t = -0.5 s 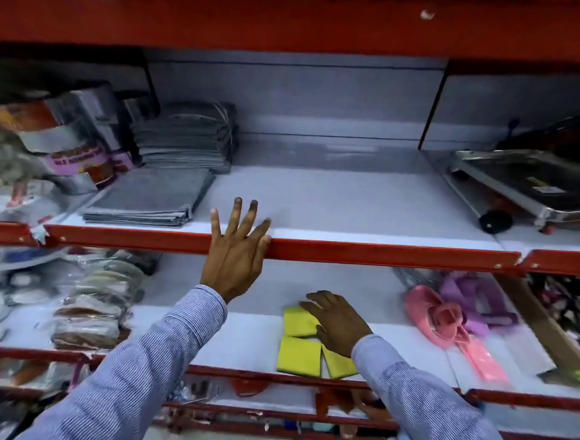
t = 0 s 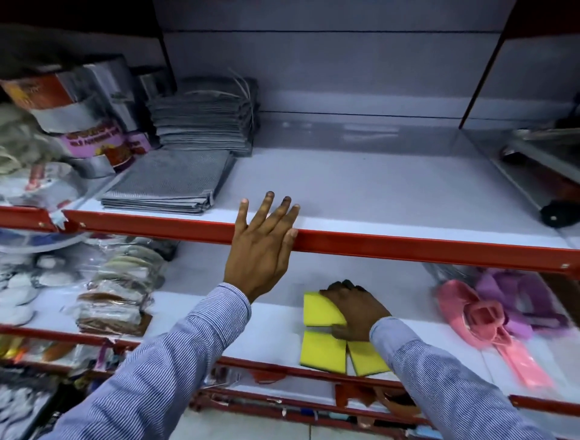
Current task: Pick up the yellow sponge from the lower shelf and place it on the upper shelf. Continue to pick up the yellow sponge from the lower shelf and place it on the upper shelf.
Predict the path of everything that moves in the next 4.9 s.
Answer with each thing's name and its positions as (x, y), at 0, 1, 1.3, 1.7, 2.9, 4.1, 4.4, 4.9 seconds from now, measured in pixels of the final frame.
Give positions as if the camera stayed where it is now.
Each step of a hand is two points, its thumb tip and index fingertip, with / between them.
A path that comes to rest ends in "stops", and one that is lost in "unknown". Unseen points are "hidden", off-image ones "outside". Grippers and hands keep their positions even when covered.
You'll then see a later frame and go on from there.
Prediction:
yellow sponge: (323, 309) (350, 205) stops
yellow sponge: (324, 351) (324, 351) (320, 350) (319, 334) (376, 204) stops
yellow sponge: (367, 358) (367, 358) (367, 358) (367, 358) (370, 354) (445, 207) (414, 211) (414, 211)
right hand: (332, 331)/(323, 289) (348, 286)/(340, 282) (327, 365)/(314, 329) (327, 355)/(307, 314) (355, 348)/(388, 330) (428, 217)/(447, 186) (401, 215)/(402, 173) (360, 316)/(365, 290)

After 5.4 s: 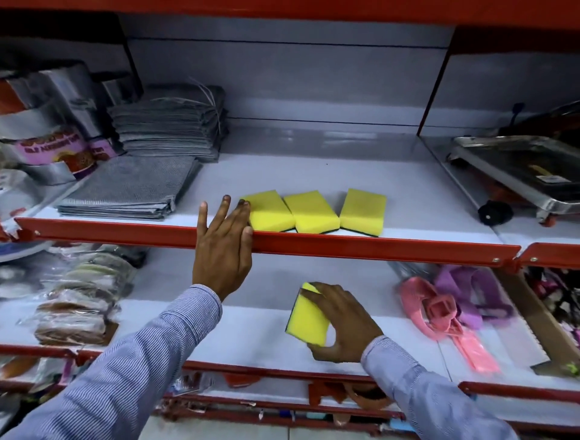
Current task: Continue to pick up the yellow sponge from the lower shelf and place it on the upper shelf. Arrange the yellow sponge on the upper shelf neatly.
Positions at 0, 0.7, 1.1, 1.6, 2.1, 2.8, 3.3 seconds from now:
yellow sponge: (311, 212) (311, 212) (311, 212) (311, 212) (311, 212) (327, 215) (341, 218)
yellow sponge: (362, 212) (362, 212) (369, 216) (370, 220) (384, 222) (368, 219) (368, 219)
yellow sponge: (309, 317) (408, 220) (413, 220) (414, 223) (426, 224) (414, 221) (409, 222)
left hand: (245, 226)/(247, 206) (246, 231)/(248, 214) (352, 212)/(376, 202) (369, 230)/(376, 217) (374, 228)/(384, 218) (323, 218)/(328, 201) (337, 227)/(342, 210)
right hand: (311, 346)/(304, 288) (427, 239)/(396, 194) (409, 217)/(396, 206) (411, 228)/(398, 214) (411, 228)/(391, 208) (390, 221)/(381, 208) (388, 225)/(378, 212)

